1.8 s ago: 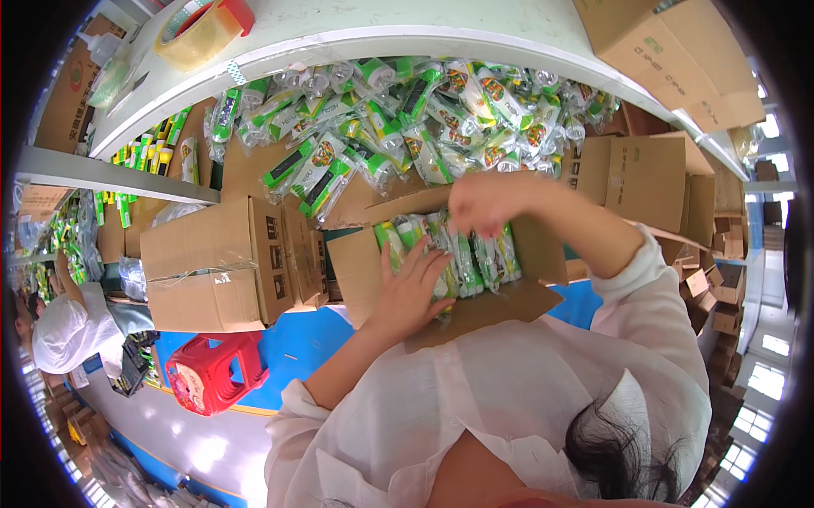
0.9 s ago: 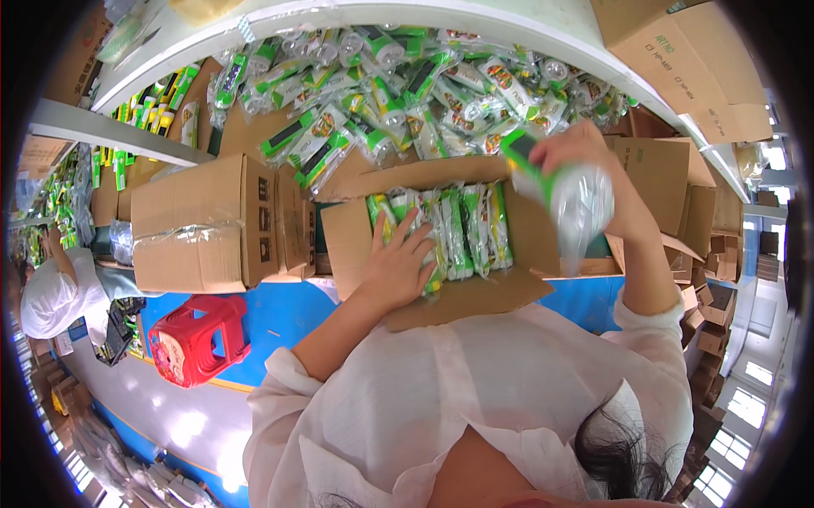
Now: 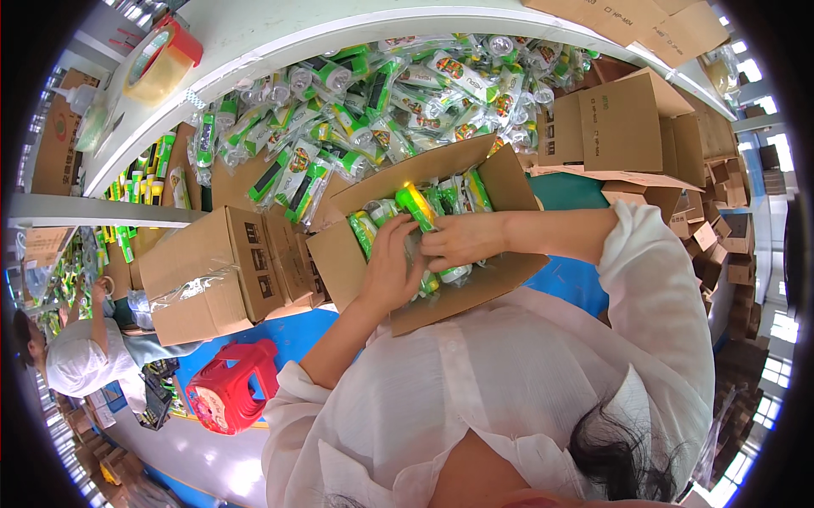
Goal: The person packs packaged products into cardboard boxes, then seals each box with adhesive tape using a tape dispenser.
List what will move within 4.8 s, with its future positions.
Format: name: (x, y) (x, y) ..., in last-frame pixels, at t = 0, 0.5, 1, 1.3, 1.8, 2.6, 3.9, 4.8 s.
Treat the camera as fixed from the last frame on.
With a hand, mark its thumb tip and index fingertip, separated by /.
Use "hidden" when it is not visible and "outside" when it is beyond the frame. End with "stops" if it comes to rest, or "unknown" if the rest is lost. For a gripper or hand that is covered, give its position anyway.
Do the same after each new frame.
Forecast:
bagged green and white flashlight: (430, 229) (425, 209) (383, 209) (376, 236) (357, 221) (324, 222) (334, 244) (320, 275)
left hand: (417, 254)/(416, 223) (425, 243)/(413, 208) (402, 248)/(376, 216) (374, 259)/(339, 224) (372, 258)/(339, 221) (350, 255)/(335, 236) (386, 271)/(315, 252) (321, 263)/(317, 237)
right hand: (453, 256)/(437, 256) (424, 186)/(415, 182) (397, 208)/(383, 188) (384, 263)/(364, 192) (359, 231)/(360, 168) (347, 246)/(332, 212) (361, 210)/(334, 191) (349, 263)/(329, 231)

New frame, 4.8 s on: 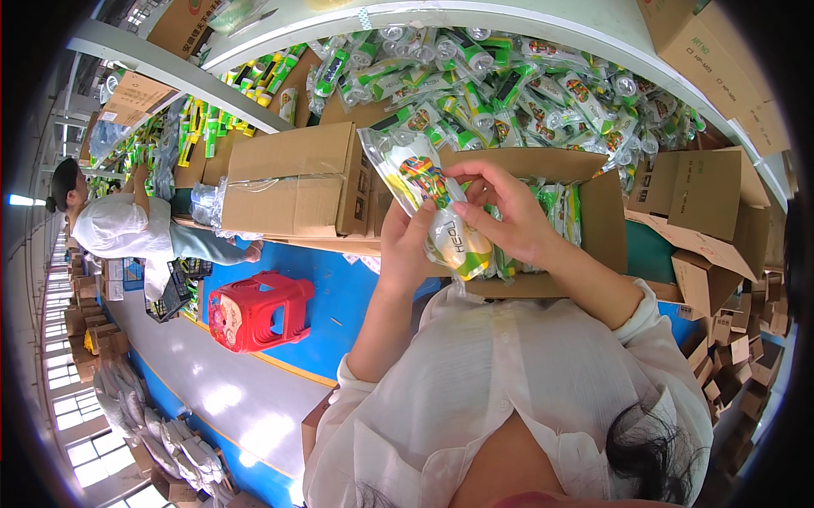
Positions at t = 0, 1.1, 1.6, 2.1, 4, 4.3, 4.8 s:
bagged green and white flashlight: (435, 206) (446, 205) (448, 209) (451, 213) (527, 224) (534, 220) (524, 229)
left hand: (428, 204)/(431, 182) (438, 196)/(439, 177) (449, 209)/(443, 180) (447, 201)/(445, 175) (485, 280)/(485, 216) stops
right hand: (459, 210)/(450, 176) (456, 196)/(458, 162) (459, 191)/(462, 158) (454, 186)/(460, 158) (524, 212)/(519, 210) (544, 226)/(529, 206) (532, 242)/(531, 220)

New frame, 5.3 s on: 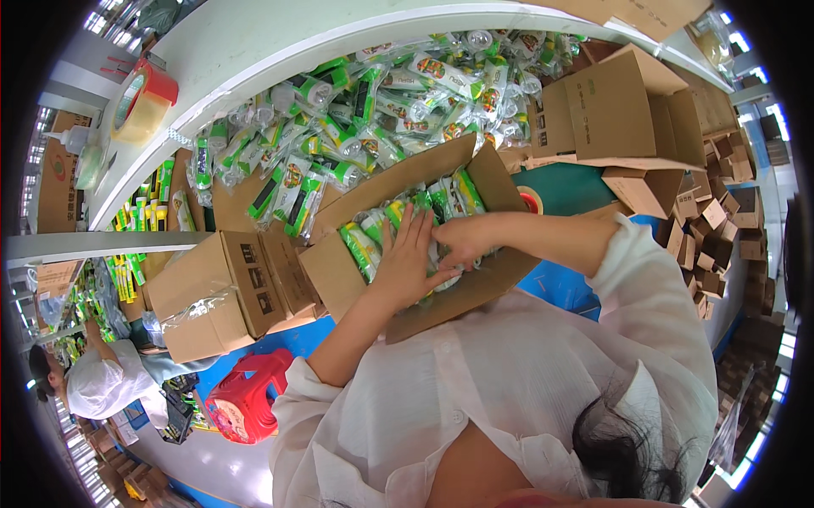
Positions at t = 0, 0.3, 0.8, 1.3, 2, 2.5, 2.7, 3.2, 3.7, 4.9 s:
bagged green and white flashlight: (446, 75) (445, 69) (477, 88) (456, 217) (449, 227) stops
bagged green and white flashlight: (491, 93) (491, 93) (491, 93) (491, 93) (491, 93) (485, 100) (501, 81) (473, 180) (465, 213) (468, 223)
left hand: (453, 275)/(430, 217) (449, 261)/(429, 222) (451, 265)/(431, 228) (451, 261)/(427, 214) (442, 239)/(445, 212) (446, 238)/(450, 218) (448, 236)/(449, 219) (451, 232)/(449, 215) stops
right hand: (442, 256)/(434, 244) (458, 90)/(461, 64) (486, 102)/(486, 82) (470, 235)/(459, 212) (485, 143)/(477, 144) (493, 97)/(476, 81) (500, 94)/(501, 68) (484, 209)/(477, 154) (450, 207)/(469, 185) (473, 230)/(462, 220)

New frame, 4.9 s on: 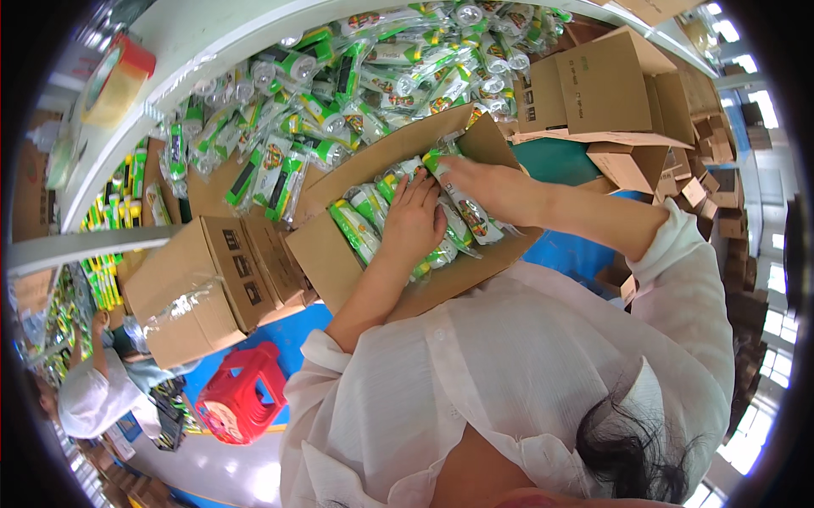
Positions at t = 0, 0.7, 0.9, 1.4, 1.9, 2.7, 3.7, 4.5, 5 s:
bagged green and white flashlight: (466, 198) (446, 206) (447, 201) (461, 197) (461, 197) (461, 197) (461, 197) hidden hidden
bagged green and white flashlight: (426, 69) (426, 69) (426, 69) (426, 69) (454, 54) (467, 169) (475, 181) hidden hidden
left hand: (440, 211)/(439, 187) (460, 214)/(472, 184) (463, 204)/(469, 179) (458, 206)/(461, 185) (469, 213)/(461, 177) (476, 217)/(441, 161) (338, 254)/(305, 239) (383, 235)/(371, 205) (351, 202)/(328, 176)
right hand: (470, 204)/(460, 195) (461, 232)/(464, 210) (470, 234)/(469, 221) (453, 105)/(424, 95) (472, 78)/(488, 62) (489, 200)/(479, 148) (523, 145)/(516, 121) (448, 170)/(449, 144) (454, 161)/(448, 147)

